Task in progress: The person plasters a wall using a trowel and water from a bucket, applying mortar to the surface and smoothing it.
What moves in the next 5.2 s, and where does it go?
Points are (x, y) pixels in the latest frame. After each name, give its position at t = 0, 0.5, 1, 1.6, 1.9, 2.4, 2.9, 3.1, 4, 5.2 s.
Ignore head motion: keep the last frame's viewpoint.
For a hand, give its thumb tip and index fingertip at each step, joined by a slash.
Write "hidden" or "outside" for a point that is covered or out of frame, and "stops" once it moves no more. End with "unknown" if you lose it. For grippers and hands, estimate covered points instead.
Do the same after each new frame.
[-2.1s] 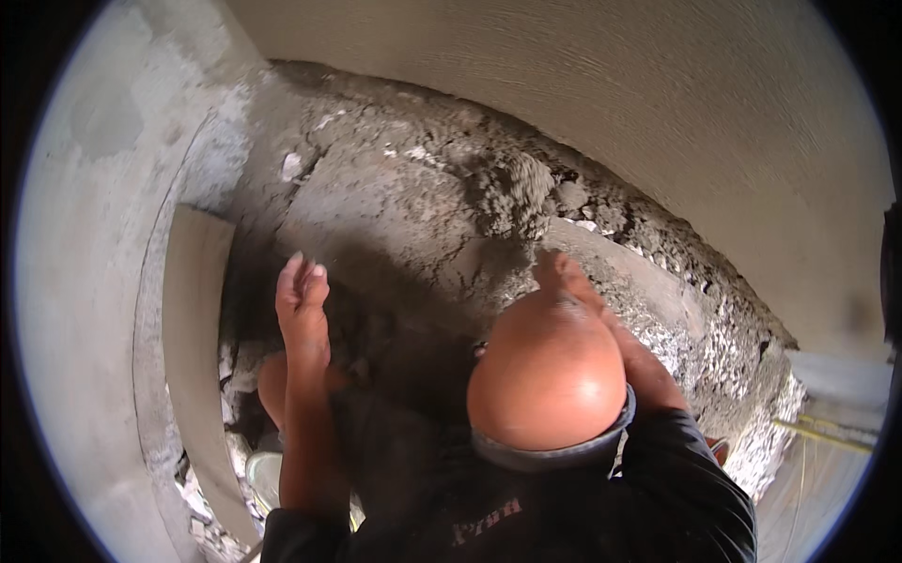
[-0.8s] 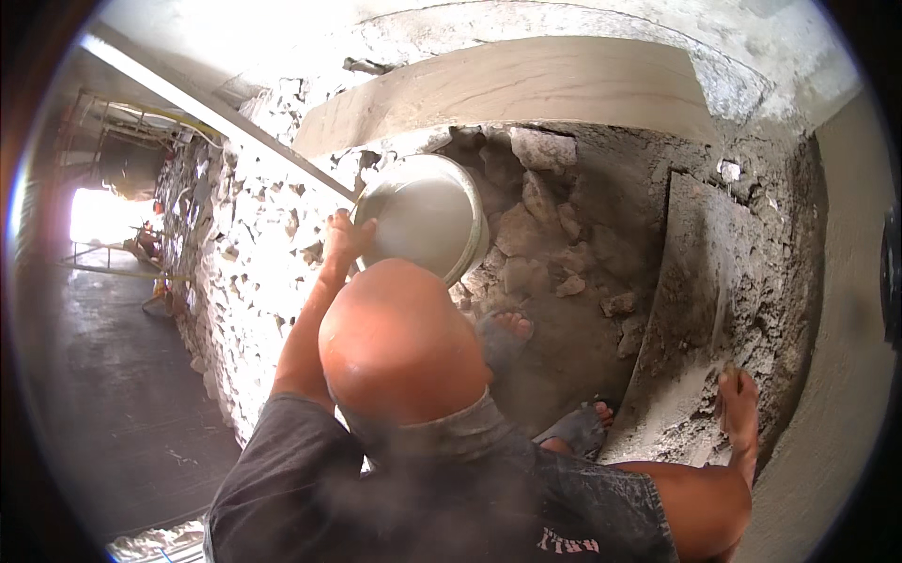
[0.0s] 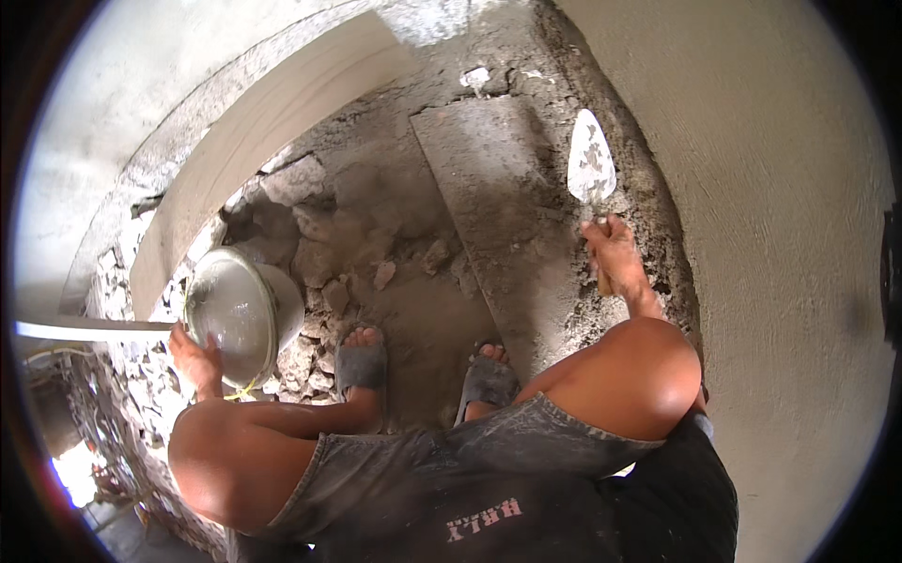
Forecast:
pointed steel trowel with wooden handle: (593, 190) (515, 229) (511, 207) (533, 217) (507, 212) (497, 210) (489, 189) (493, 195) (558, 276) (621, 303)
green water bucket with yellow handle: (242, 318) (238, 315) (257, 323) (373, 258) (365, 245) (375, 242) stops
left hand: (206, 338)/(178, 322) (149, 341)/(154, 350) (111, 307)/(120, 309) (298, 231)/(291, 238) (263, 240)/(259, 240) (343, 241)/(338, 244) (364, 215)/(359, 213) (359, 226)/(367, 228) (226, 180)/(223, 172) (238, 208)/(237, 206)
right hand: (587, 229)/(596, 226) (511, 266)/(515, 269) (507, 245)/(509, 245) (526, 256)/(530, 255) (506, 237)/(504, 247) (490, 233)/(486, 240) (476, 225)/(477, 222) (485, 227)/(483, 228) (539, 313)/(540, 308) (617, 333)/(607, 337)

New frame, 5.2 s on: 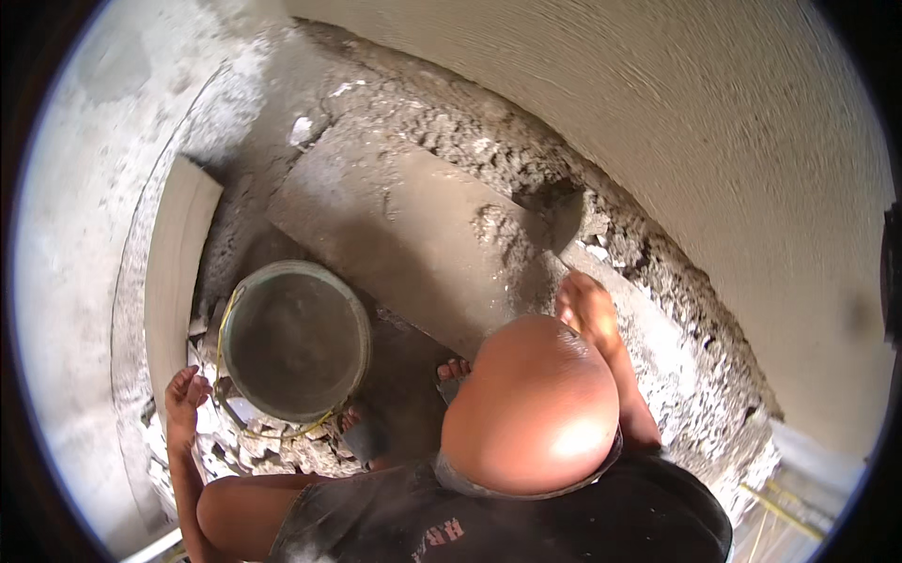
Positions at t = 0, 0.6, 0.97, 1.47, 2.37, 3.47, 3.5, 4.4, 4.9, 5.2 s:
pointed steel trowel with wooden handle: (562, 242) (489, 200) (577, 248) (636, 396) (474, 248) (429, 197) (429, 200) (404, 230) (402, 169) (406, 221)
left hand: (197, 376)/(198, 371) (191, 359)/(193, 353) (202, 343)/(205, 337) (180, 369)/(183, 359) (157, 403)/(162, 393) (230, 340)/(238, 330) (250, 325)/(258, 316) (303, 351)/(287, 345) (375, 372)/(336, 367) (374, 375)/(346, 387)
right hand: (576, 273)/(568, 285) (486, 220)/(478, 229) (588, 274)/(579, 283) (599, 406)/(599, 411) (453, 304)/(458, 293) (437, 233)/(436, 230) (435, 234)/(434, 231) (443, 239)/(446, 219) (409, 181)/(427, 164) (419, 218)/(433, 198)

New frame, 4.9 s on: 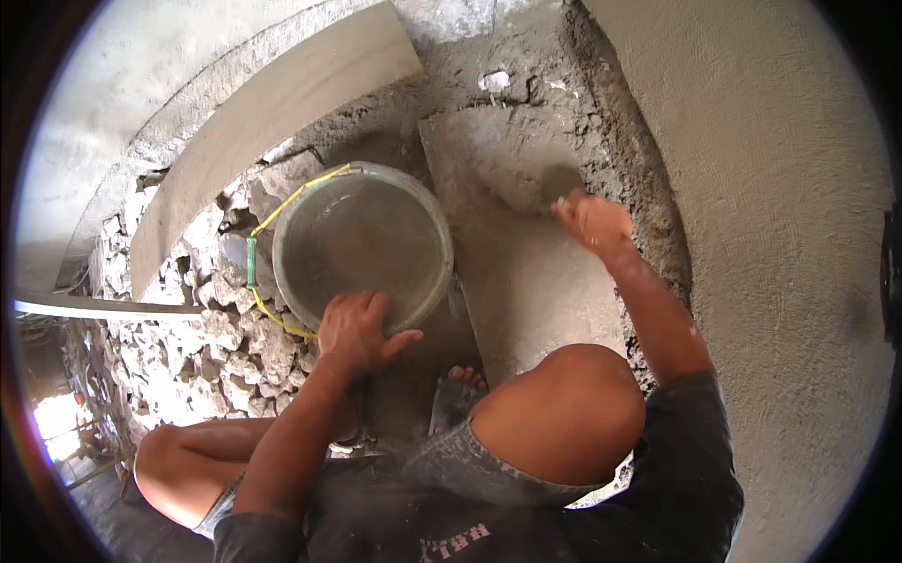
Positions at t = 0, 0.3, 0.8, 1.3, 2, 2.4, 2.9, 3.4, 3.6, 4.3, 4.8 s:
pointed steel trowel with wooden handle: (561, 194) (535, 238) (495, 137) (557, 150) (574, 222) (575, 211) (534, 241) (522, 333) (585, 392) (549, 369) (528, 313)
left hand: (417, 337)/(384, 304) (414, 338)/(378, 327) (413, 334)/(377, 322) (416, 336)/(380, 324) (413, 337)/(377, 326) (411, 335)/(376, 321) (394, 321)/(377, 313) (375, 250)/(360, 245) (376, 208)/(365, 197) (417, 225)/(426, 235) (360, 184)/(363, 182)
right hand: (559, 209)/(580, 208) (550, 247)/(569, 240) (495, 154)/(516, 150) (559, 160)/(581, 164) (577, 243)/(595, 249) (583, 228)/(596, 236) (546, 257)/(553, 264) (533, 366)/(541, 363) (589, 429)/(593, 437) (509, 390)/(510, 386) (508, 323)/(502, 321)

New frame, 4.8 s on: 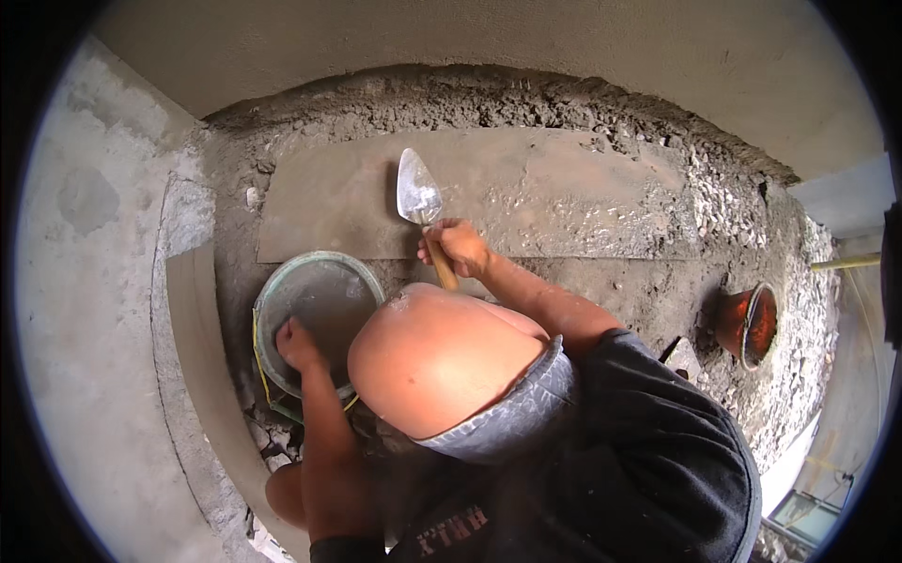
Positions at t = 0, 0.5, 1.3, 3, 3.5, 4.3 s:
pointed steel trowel with wooden handle: (423, 211) (431, 217) (563, 273) (671, 222) (686, 215) (669, 229)
left hand: (292, 318)/(294, 316) (453, 238)/(451, 232) (247, 281)/(256, 274) (217, 307)/(224, 307) (219, 314)/(223, 310) (203, 339)/(206, 335)
right hand: (427, 230)/(425, 235) (441, 250)/(437, 256) (588, 300)/(577, 295) (653, 212)/(649, 218) (675, 202)/(675, 206) (630, 212)/(619, 217)

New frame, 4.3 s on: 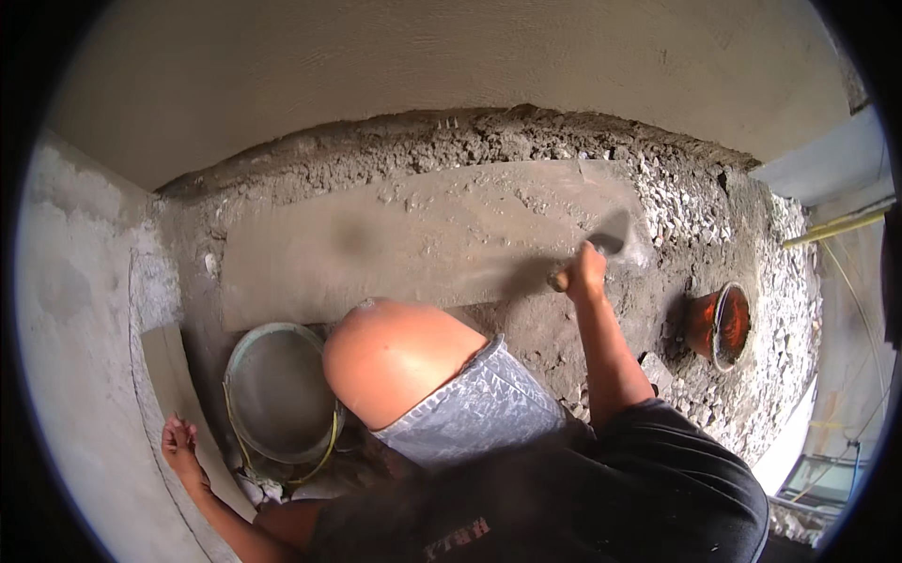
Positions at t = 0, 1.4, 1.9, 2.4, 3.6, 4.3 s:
pointed steel trowel with wooden handle: (603, 243) (591, 283) (518, 251) (379, 275) (404, 285) (385, 221)
left hand: (175, 424)/(177, 418) (182, 431)/(182, 424) (176, 468)/(171, 457) (201, 482)/(197, 471) (270, 335)/(271, 328) (205, 518)/(206, 510)
right hand: (559, 233)/(549, 241) (578, 307)/(577, 314) (509, 277)/(509, 285) (401, 305)/(406, 306) (448, 280)/(456, 291) (404, 226)/(421, 220)

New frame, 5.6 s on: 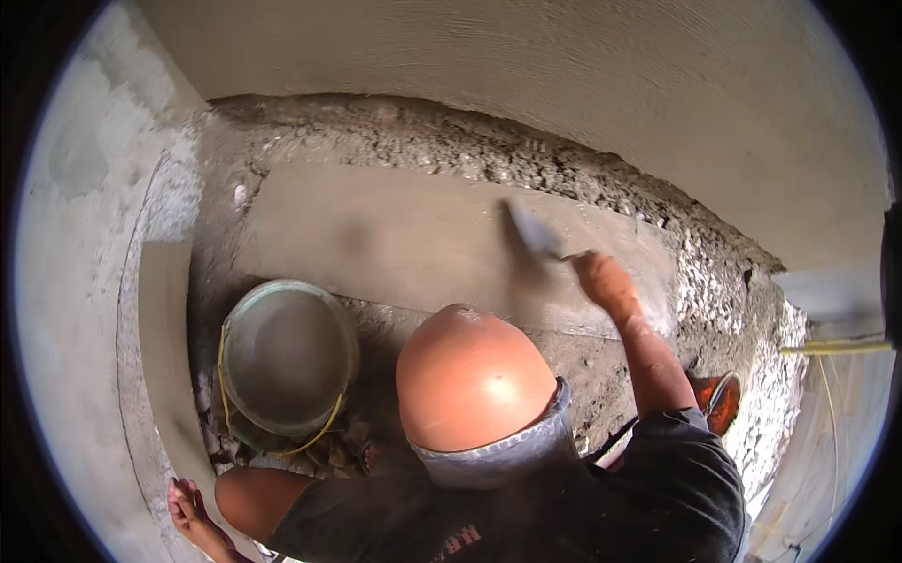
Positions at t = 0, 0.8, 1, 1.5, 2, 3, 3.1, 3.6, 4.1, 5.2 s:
pointed steel trowel with wooden handle: (550, 246) (653, 269) (699, 287) (697, 306) (702, 301) hidden (110, 88) (445, 253) (594, 261) (449, 196)
long beige tile plank: (458, 246) (458, 246) (458, 246) (463, 249) (443, 198) (132, 314) (134, 331) (175, 427) stops
left hand: (175, 498)/(174, 485) (205, 338)/(205, 323) (357, 320)/(360, 312) (400, 309)/(388, 293) (376, 204)/(374, 208) unknown
right hand: (568, 261)/(580, 266) (674, 281)/(676, 298) (701, 301)/(697, 322) (679, 326)/(680, 337) (726, 311)/(726, 323) (186, 228)/(257, 171) (99, 219)/(166, 153) (485, 287)/(496, 287) (589, 281)/(583, 286) (407, 216)/(411, 217)

